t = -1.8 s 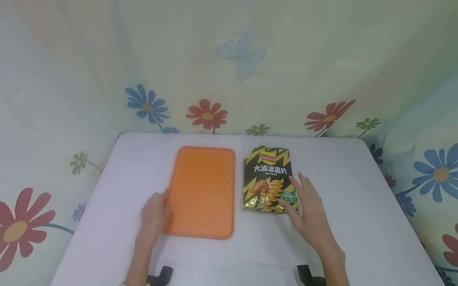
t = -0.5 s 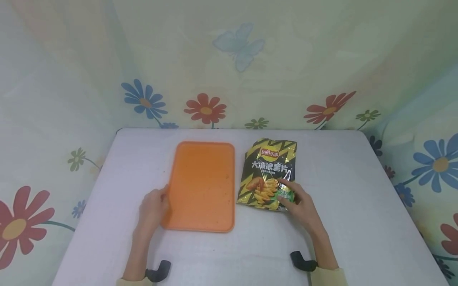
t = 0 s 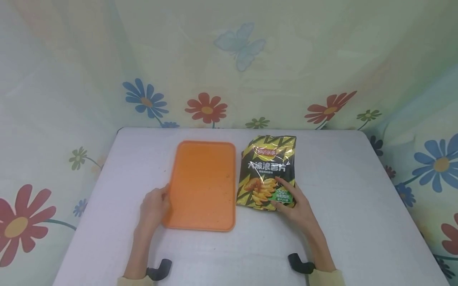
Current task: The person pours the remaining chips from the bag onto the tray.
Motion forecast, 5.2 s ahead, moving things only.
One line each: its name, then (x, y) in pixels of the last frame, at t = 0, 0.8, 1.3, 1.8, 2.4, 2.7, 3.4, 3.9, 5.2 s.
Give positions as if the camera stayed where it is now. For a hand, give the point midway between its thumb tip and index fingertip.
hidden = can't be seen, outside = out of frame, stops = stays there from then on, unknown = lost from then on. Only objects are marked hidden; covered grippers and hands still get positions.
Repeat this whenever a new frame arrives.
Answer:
black and yellow chip bag: (267, 173) (249, 163) (231, 165) (222, 173) (217, 170) (216, 169) (220, 171) stops
right hand: (284, 189) (274, 184) (259, 184) (250, 189) (247, 188) (247, 186) (249, 187) (246, 180) (247, 179)

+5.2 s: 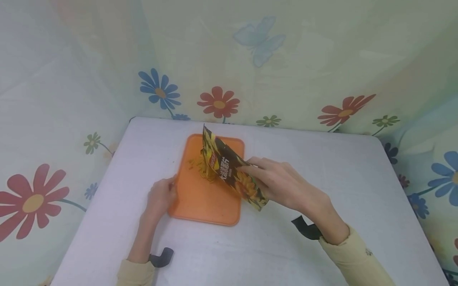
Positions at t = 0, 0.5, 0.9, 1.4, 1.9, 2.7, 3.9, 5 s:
black and yellow chip bag: (232, 168) (232, 167) (231, 165) (235, 169) (238, 172) (239, 169) (242, 175) (298, 173)
right hand: (256, 176) (257, 175) (258, 175) (258, 174) (260, 174) (265, 174) (270, 180) (323, 185)

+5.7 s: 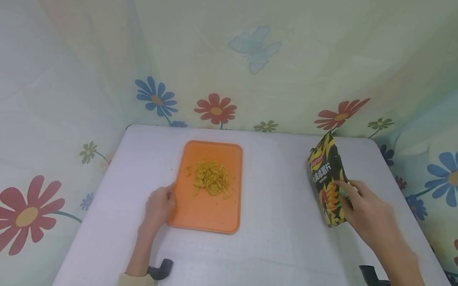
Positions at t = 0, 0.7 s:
black and yellow chip bag: (328, 179) (308, 173)
right hand: (348, 192) (308, 199)

